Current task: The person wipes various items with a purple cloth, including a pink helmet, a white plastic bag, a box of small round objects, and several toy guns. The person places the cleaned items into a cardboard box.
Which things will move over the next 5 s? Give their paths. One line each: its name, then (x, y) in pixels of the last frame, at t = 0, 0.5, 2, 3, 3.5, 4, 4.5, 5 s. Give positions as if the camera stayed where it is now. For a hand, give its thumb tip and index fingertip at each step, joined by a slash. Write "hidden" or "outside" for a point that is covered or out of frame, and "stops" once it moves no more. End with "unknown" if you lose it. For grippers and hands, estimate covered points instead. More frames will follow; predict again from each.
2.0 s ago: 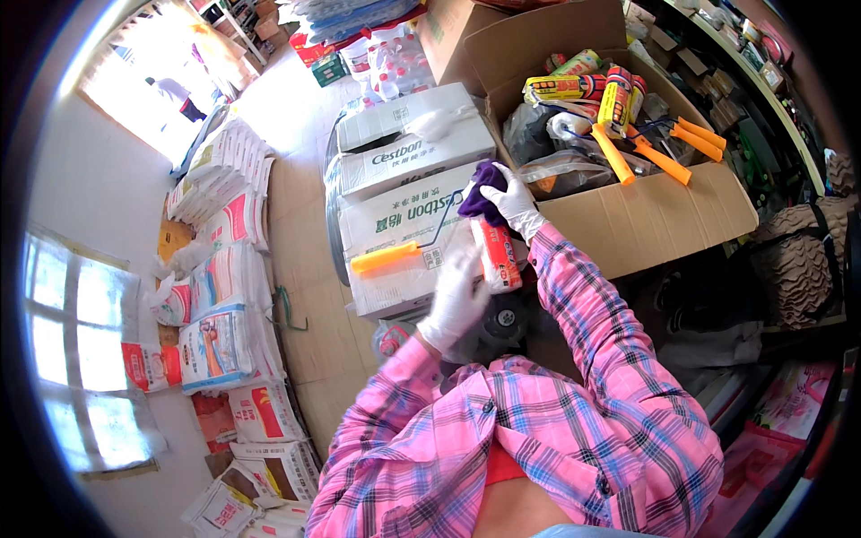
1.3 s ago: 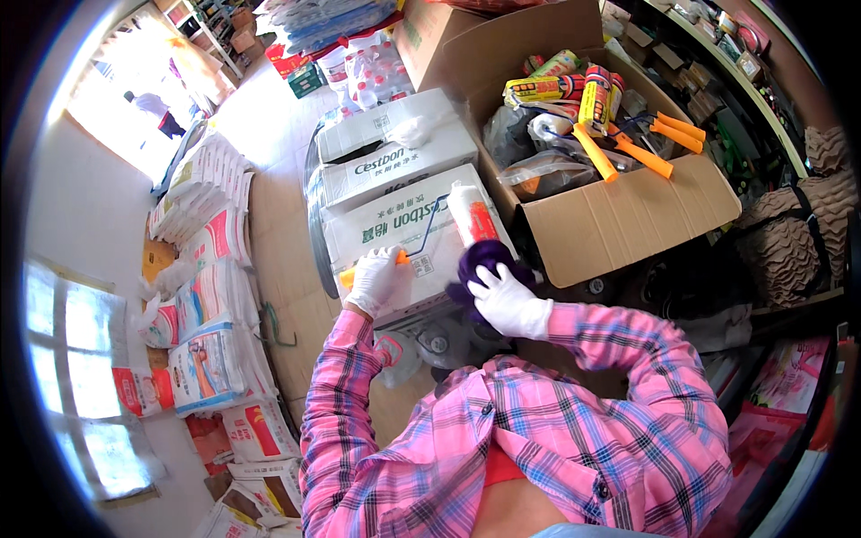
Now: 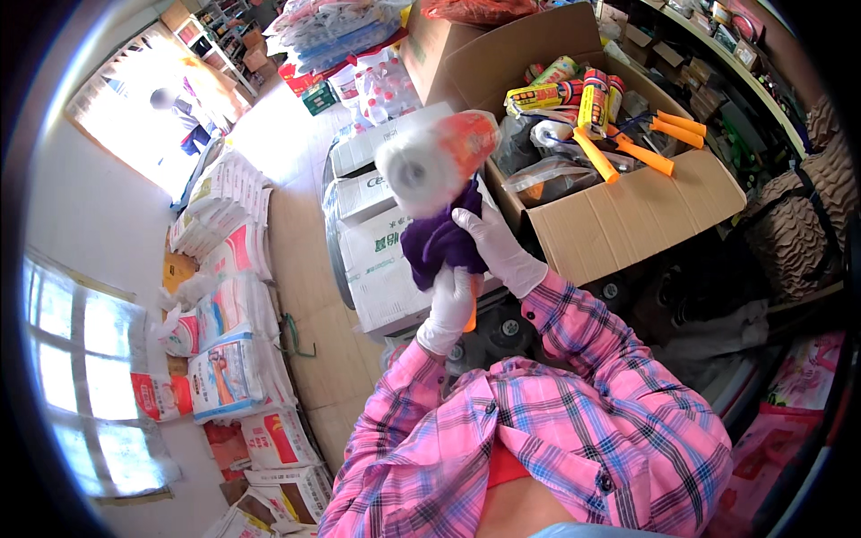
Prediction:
purple cloth: (440, 239) (442, 277) (489, 205) (619, 150) (679, 117) (649, 137) (640, 145) (590, 139)
paint roller with red and white wrapper: (437, 157) (407, 194) (510, 166) (392, 139) stops
bunch of yellow-wrapped paint rollers with orange handles: (591, 110) (591, 110) (591, 110) (591, 110) (591, 110) (595, 118) (604, 121) (568, 99)
left hand: (464, 261)/(474, 262) (422, 211)/(434, 209) (442, 168)/(447, 167) (427, 158)/(424, 146) (598, 147)/(601, 154) (613, 152)/(619, 158) (625, 152)/(623, 145) (561, 159)/(564, 152)
right hand: (459, 211)/(451, 198) (433, 244)/(426, 235) (499, 213)/(508, 197) (619, 169)/(628, 156) (689, 88)/(683, 99) (641, 113)/(646, 120) (640, 147)/(634, 134) (588, 159)/(596, 130)

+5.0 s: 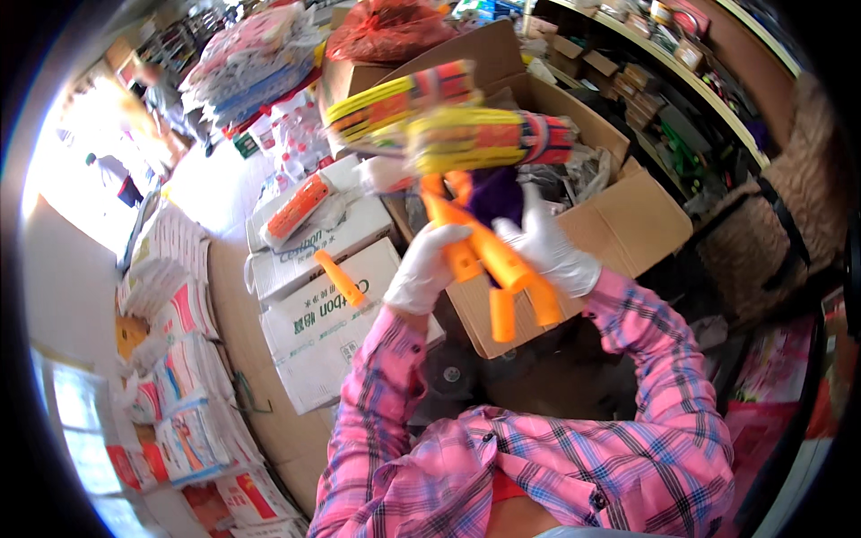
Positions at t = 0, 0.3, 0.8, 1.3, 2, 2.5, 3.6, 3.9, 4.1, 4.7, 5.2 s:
purple cloth: (495, 196) (362, 293) (348, 326) (369, 333) (338, 276) (346, 268) (392, 336) (421, 334) (418, 369) (470, 349) (592, 280)
bunch of yellow-wrapped paint rollers with orange handles: (464, 155) (333, 250) (327, 286) (333, 295) (311, 247) (297, 267) (316, 254) stops
left hand: (460, 230)/(465, 217) (340, 331)/(341, 316) (326, 358)/(323, 342) (315, 355)/(297, 336) (312, 350)/(294, 331) (315, 358)/(295, 340) (424, 400)/(407, 373) (432, 396)/(431, 378) (411, 362)/(427, 383) (419, 362)/(420, 353) (433, 339)/(425, 306)
right hand: (493, 222)/(503, 183) (368, 320)/(380, 283) (357, 339)/(364, 319) (372, 339)/(377, 315) (339, 260)/(352, 246) (349, 242)/(341, 231) (398, 325)/(386, 322) (434, 308)/(407, 309) (420, 356)/(396, 347) (498, 318)/(477, 305) (619, 253)/(613, 241)

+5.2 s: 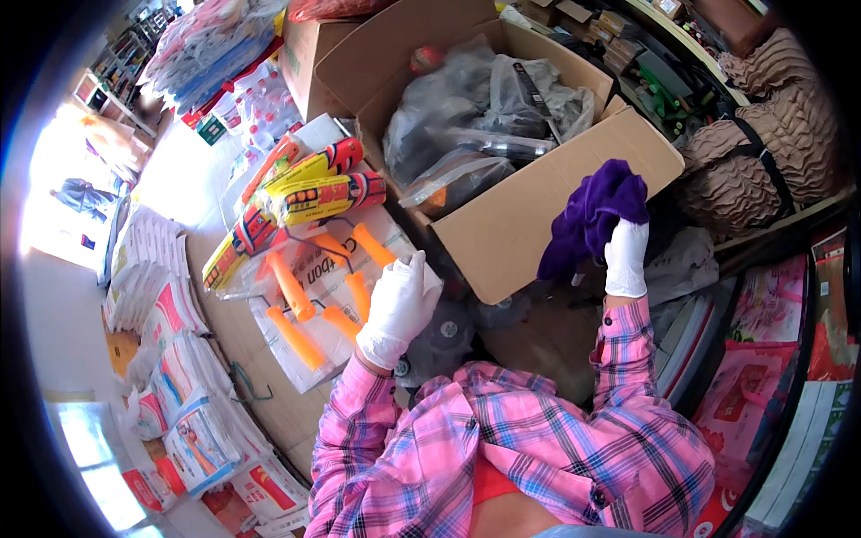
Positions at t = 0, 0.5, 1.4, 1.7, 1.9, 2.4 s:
purple cloth: (593, 215) (574, 173) (567, 165) (568, 165) (569, 169) (437, 156)
tool in clear blister pack: (492, 143) (492, 143) (510, 94) (444, 61) (439, 114) (488, 245)
left hand: (435, 288)/(423, 253) (472, 177)/(469, 146) (490, 125)/(483, 107) (447, 70)/(445, 67) (418, 104)/(429, 99) (482, 212)/(467, 185)
right hand: (620, 186)/(612, 175) (571, 172)/(589, 152) (563, 172)/(582, 151) (563, 171)/(581, 150) (568, 168)/(583, 150) (451, 160)/(464, 114)

